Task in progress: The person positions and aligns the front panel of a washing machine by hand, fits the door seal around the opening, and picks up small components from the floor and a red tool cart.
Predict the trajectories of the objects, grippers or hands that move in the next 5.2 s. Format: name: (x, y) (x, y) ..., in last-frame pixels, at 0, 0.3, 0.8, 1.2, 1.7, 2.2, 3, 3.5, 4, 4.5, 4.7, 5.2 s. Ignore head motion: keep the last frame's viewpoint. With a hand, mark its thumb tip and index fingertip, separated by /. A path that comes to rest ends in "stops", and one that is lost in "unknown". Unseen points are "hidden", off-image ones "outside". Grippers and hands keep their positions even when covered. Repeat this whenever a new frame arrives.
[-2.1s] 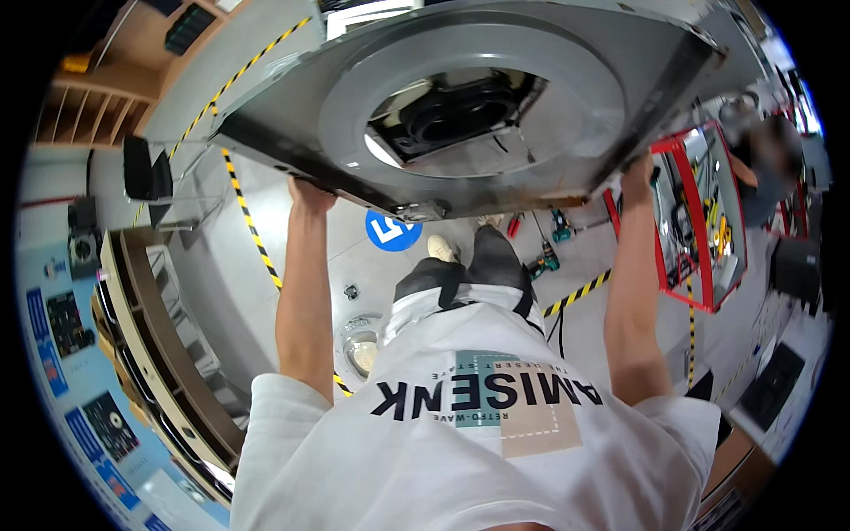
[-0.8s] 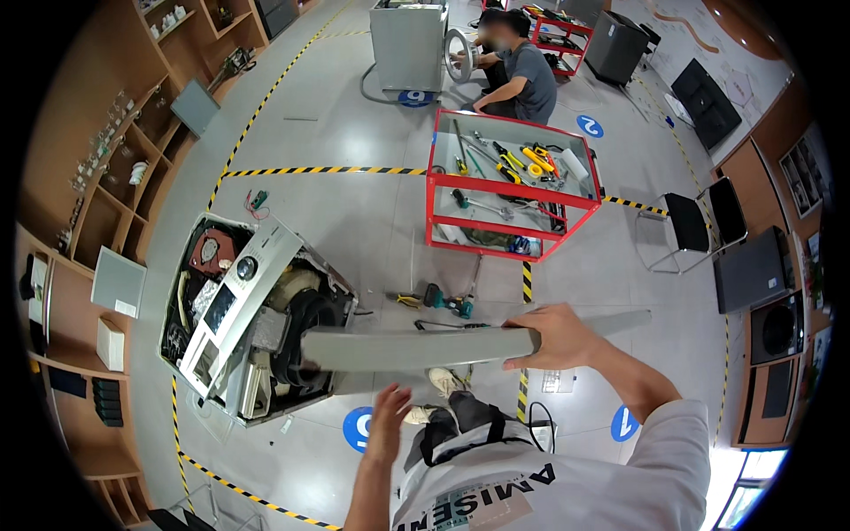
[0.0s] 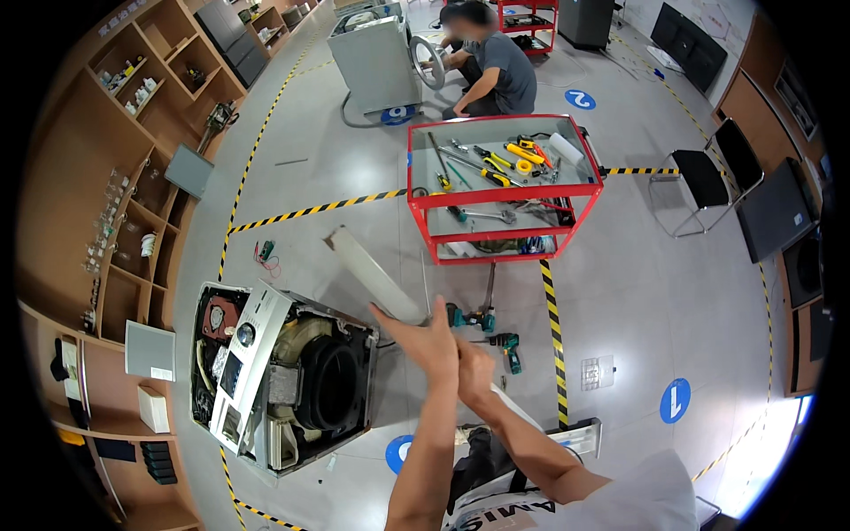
gray washing machine front panel: (398, 303) (347, 301) (316, 408) (366, 477) (354, 472) (354, 429) (338, 407) (333, 416) (339, 408) (331, 394) stops
left hand: (433, 305)/(374, 306) (358, 334)/(314, 323) (322, 486)/(287, 465) outside outside (343, 504)/(337, 492) (324, 481)/(325, 470) (324, 472)/(325, 465) (327, 468)/(328, 461) (320, 473)/(322, 463) (324, 474)/(323, 466) (329, 478)/(329, 470)
right hand: (446, 359)/(455, 339) (381, 388)/(389, 359) (413, 306)/(418, 312) (421, 343)/(404, 358) (394, 279)/(380, 286) (369, 261)/(358, 276) (336, 266)/(331, 274) (318, 273)/(311, 282) (319, 275)/(314, 282) (323, 279)/(320, 280) (323, 282)/(320, 284) (321, 292)/(317, 294)

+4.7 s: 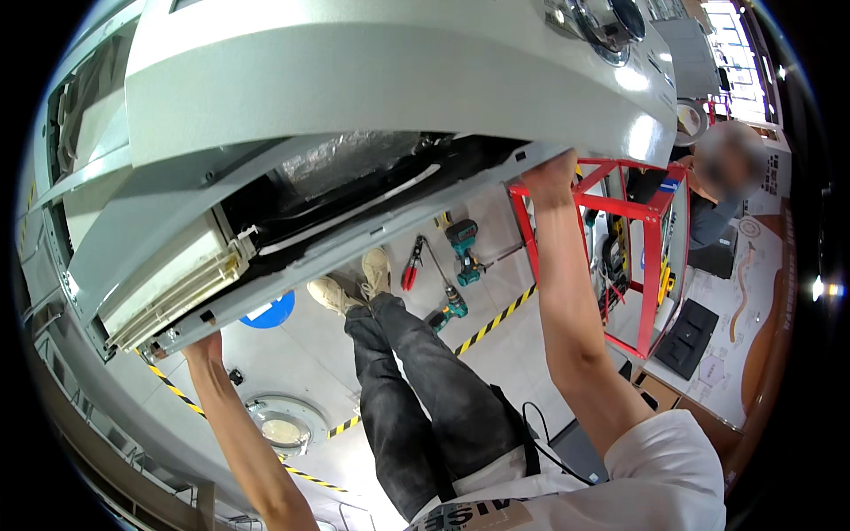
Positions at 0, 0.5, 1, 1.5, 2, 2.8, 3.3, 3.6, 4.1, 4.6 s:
gray washing machine front panel: (359, 232) (354, 244) (338, 260) (334, 256) (349, 265) (352, 306) (360, 296) (363, 289) (370, 291) (409, 311)
left hand: (177, 307)/(183, 283) (177, 312)/(184, 290) (178, 307)/(187, 284) (178, 303)/(189, 279) (181, 314)/(193, 289) (196, 359)/(209, 327) (207, 353)/(218, 322) (211, 349)/(221, 318) (165, 428)/(160, 414) (403, 373)/(393, 336)
right hand: (567, 118)/(550, 104) (573, 134)/(550, 114) (570, 133)/(545, 112) (571, 129)/(545, 107) (579, 136)/(554, 113) (596, 151)/(554, 131) (574, 162)/(539, 144) (561, 171)/(525, 162) (561, 204)/(537, 195) (549, 259)/(533, 246)

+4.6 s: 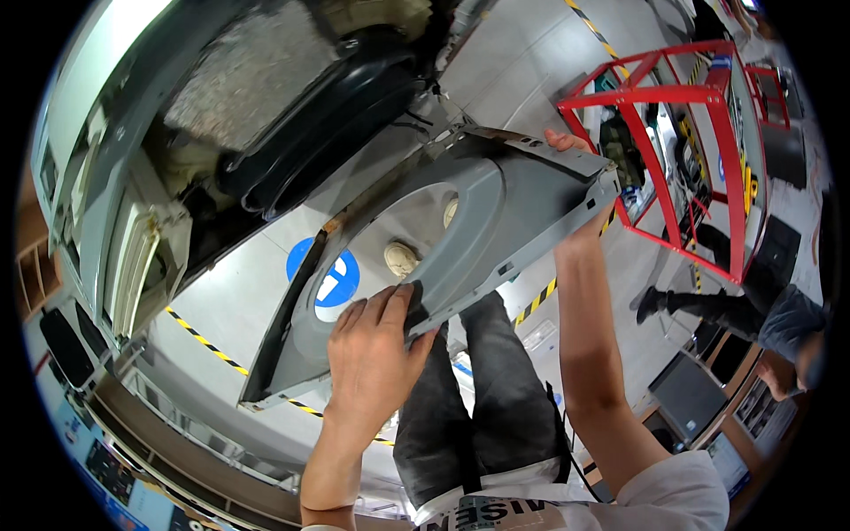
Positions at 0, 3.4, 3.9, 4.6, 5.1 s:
gray washing machine front panel: (418, 252) (377, 143) (377, 129) stops
left hand: (426, 329)/(404, 286) (244, 325)/(196, 368) (280, 210)/(226, 241) (302, 173)/(254, 186) (311, 165)/(267, 171)
right hand: (594, 159)/(567, 144) (406, 117)/(399, 119) (403, 116)/(399, 118) (408, 127)/(401, 131) (404, 125)/(394, 125)

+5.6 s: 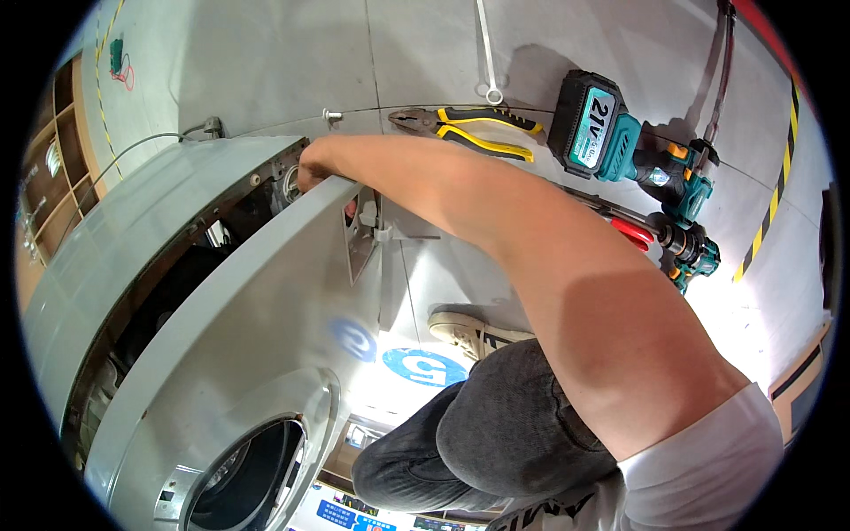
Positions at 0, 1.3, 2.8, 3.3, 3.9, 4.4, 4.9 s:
gray washing machine front panel: (246, 385) (233, 383) (223, 403) (237, 433) (223, 436) (208, 484) (219, 456)
right hand: (318, 205)/(329, 213) (326, 186)/(322, 188) (285, 200)/(281, 137) (285, 207)/(280, 154) (281, 193)/(277, 142) (223, 325)/(149, 225) (156, 367)/(93, 310)

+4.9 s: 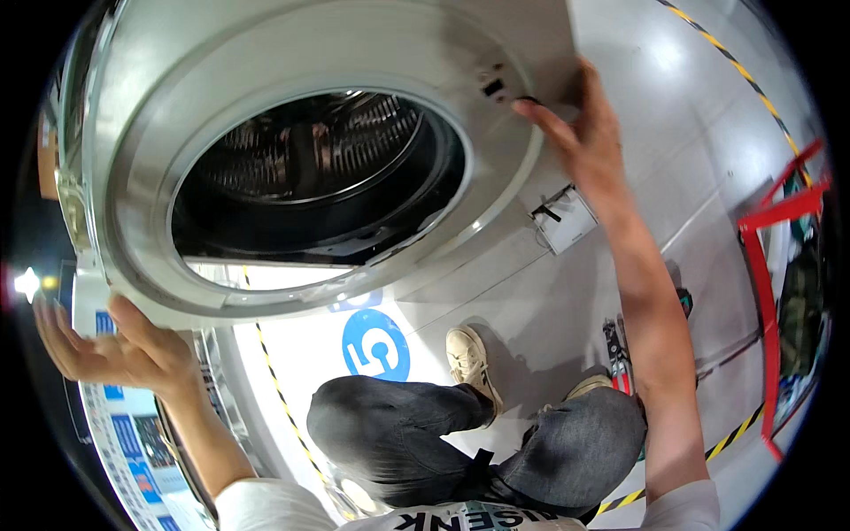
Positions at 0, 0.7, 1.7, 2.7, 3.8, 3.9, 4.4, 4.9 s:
gray washing machine front panel: (319, 166) (321, 198) (318, 166) (324, 151) stops
left hand: (114, 286)/(55, 302) (227, 329)/(236, 318) (238, 276)/(230, 277) (245, 255)/(236, 259) (250, 256)/(238, 268) (241, 262)/(232, 268) (234, 268)/(228, 277) (233, 264)/(228, 274)
right hand: (522, 108)/(565, 58) (557, 100)/(571, 82) (537, 77)/(563, 68) (544, 70)/(565, 58) (562, 72)/(578, 57) (540, 70)/(565, 54) (524, 74)/(567, 43) (533, 73)/(570, 54)

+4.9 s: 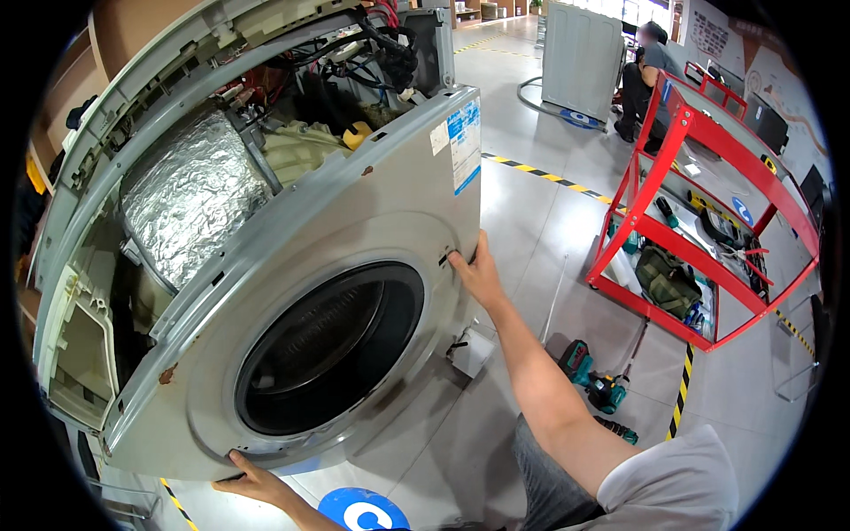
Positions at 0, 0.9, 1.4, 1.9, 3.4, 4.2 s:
gray washing machine front panel: (325, 332) (334, 333) (295, 346) (297, 355) (319, 345) (317, 338)
left hand: (224, 451)/(211, 465) (214, 443)/(205, 454) (187, 473)/(180, 483) (198, 485)/(186, 478) (208, 460)/(200, 455) (191, 450)/(181, 444)
right hand: (448, 253)/(465, 235) (485, 201)/(458, 212) (433, 262)/(457, 214) (433, 267)/(452, 226) (467, 229)/(481, 215) (482, 212)/(484, 202)

